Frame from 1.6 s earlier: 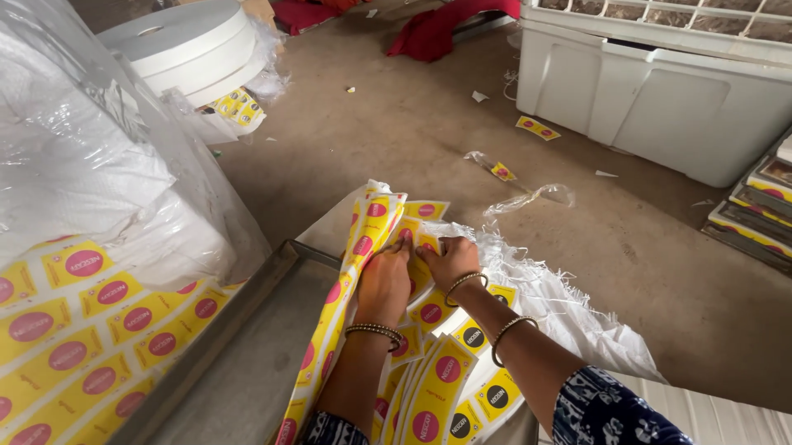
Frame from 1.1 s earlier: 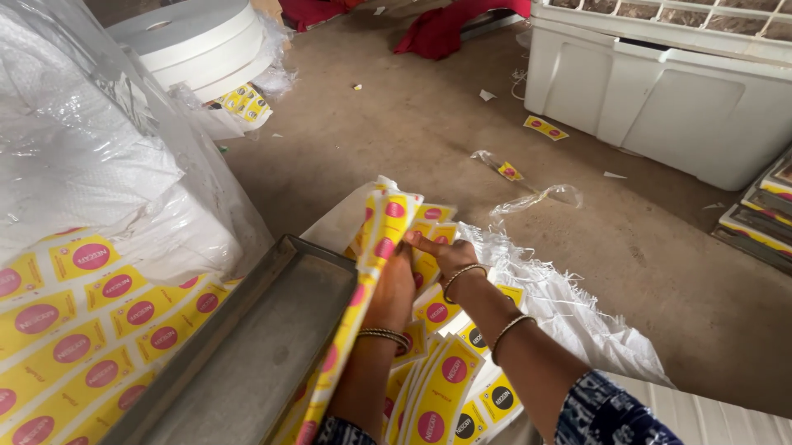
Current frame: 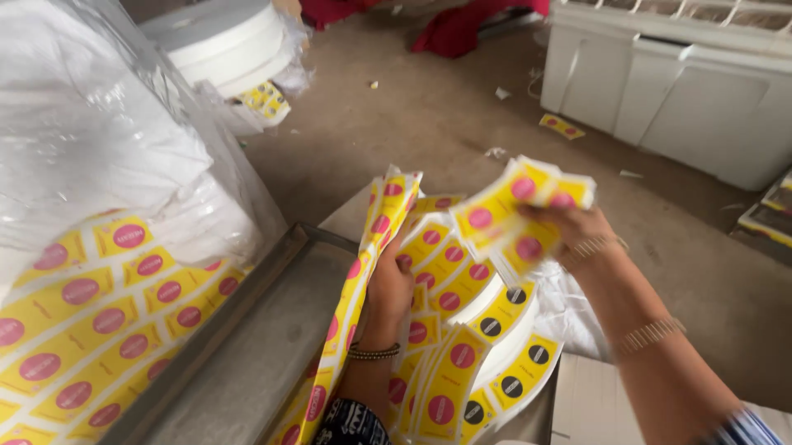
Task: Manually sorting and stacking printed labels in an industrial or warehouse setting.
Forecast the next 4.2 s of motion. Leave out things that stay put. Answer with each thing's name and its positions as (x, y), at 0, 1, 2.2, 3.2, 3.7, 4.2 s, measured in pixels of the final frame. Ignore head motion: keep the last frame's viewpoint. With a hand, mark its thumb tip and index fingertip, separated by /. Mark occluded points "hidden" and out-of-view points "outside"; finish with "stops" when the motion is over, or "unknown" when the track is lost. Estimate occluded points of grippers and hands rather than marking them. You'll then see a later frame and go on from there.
crumpled yellow and pink printed sheet: (353, 278) (372, 362) stops
stack of yellow labels with pink circles: (520, 213) outside outside outside outside outside
left hand: (400, 259)/(400, 225) outside outside outside outside unknown
right hand: (525, 208)/(532, 194) outside outside outside outside outside

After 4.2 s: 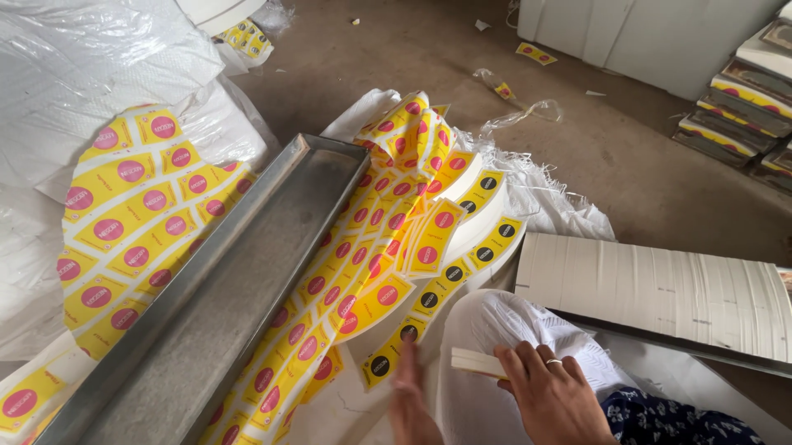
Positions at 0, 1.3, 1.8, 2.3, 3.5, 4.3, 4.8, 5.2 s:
stack of yellow labels with pink circles: (488, 365) (489, 367) (526, 369) outside outside outside outside outside
right hand: (504, 383)/(501, 346) (509, 384)/(505, 350) (547, 400)/(540, 365) outside outside outside outside outside

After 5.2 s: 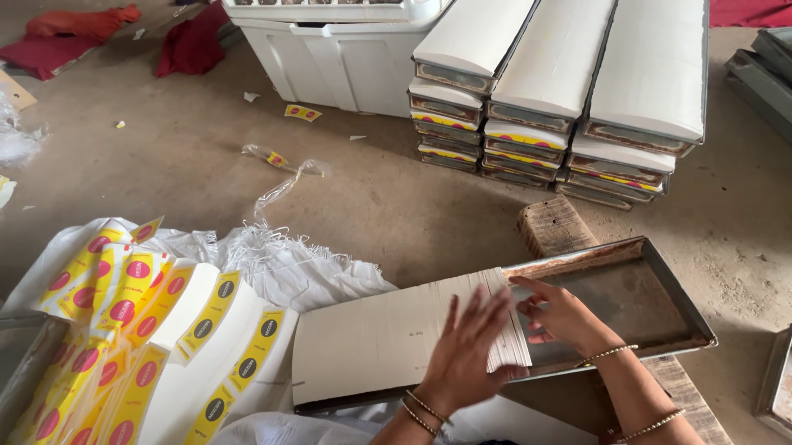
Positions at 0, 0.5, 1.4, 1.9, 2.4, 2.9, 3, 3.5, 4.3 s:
stack of yellow labels with black circles: (214, 309) (214, 309) (214, 309) (214, 309) (207, 294) (198, 289) (200, 271) (189, 434) outside
left hand: (524, 360)/(497, 292) (532, 354)/(514, 298) (226, 301)/(213, 293) (220, 304)/(224, 308) (177, 282)/(185, 252) (178, 274)/(185, 253) (169, 273)/(176, 255) (184, 439)/(179, 423) outside
right hand: (528, 317)/(510, 280) (528, 324)/(517, 288) (558, 261)/(564, 258) (258, 274)/(249, 278) (219, 284)/(232, 288) (211, 273)/(223, 282) (219, 256)/(227, 262) (236, 428)/(232, 388) outside

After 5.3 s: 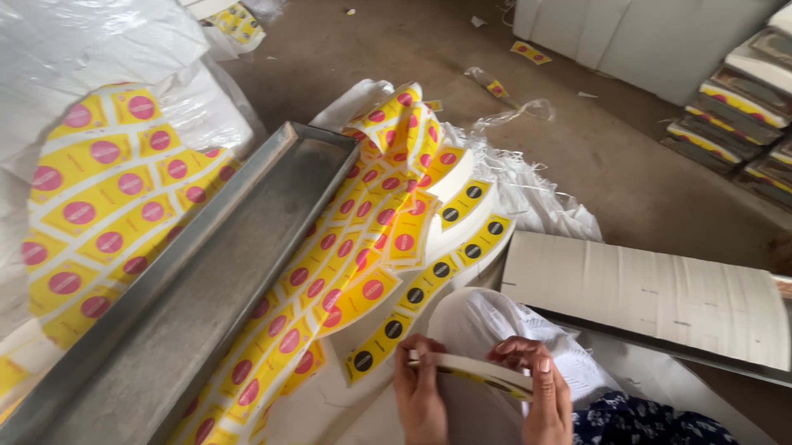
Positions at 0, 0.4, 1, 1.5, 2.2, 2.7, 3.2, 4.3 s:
stack of yellow labels with black circles: (473, 373) (452, 369) (522, 350) outside outside hidden hidden hidden
stack of yellow labels with black circles: (463, 204) (463, 204) (463, 204) (463, 204) (463, 204) (463, 204) (463, 204) (474, 188)
left hand: (425, 354)/(428, 342) (386, 366)/(400, 338) (506, 342)/(505, 321) (690, 312)/(688, 295) outside (511, 211)/(502, 179) (493, 196)/(485, 171) (460, 169)/(463, 138)
right hand: (535, 364)/(504, 354) (491, 386)/(481, 353) (563, 378)/(563, 350) outside outside/(789, 298) outside outside (481, 164)/(484, 164)

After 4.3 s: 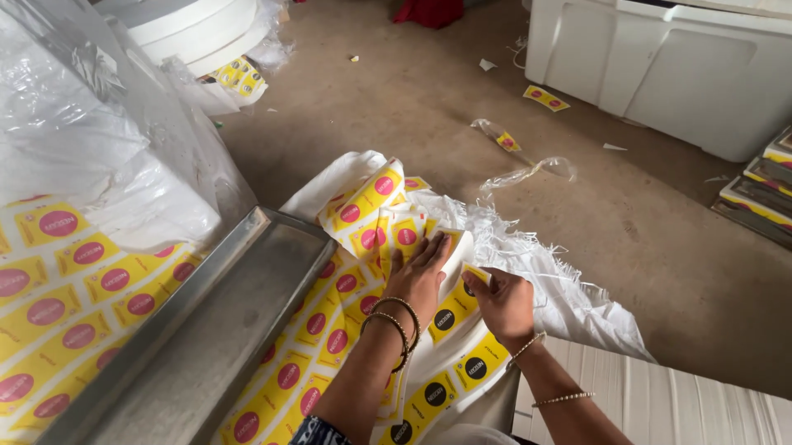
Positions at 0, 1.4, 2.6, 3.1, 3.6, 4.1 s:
stack of yellow labels with black circles: (455, 303) (458, 304) outside outside outside outside
left hand: (440, 275)/(445, 237) (432, 276)/(443, 247) outside outside outside outside
right hand: (463, 276)/(468, 272) (465, 287)/(467, 295) outside outside outside outside

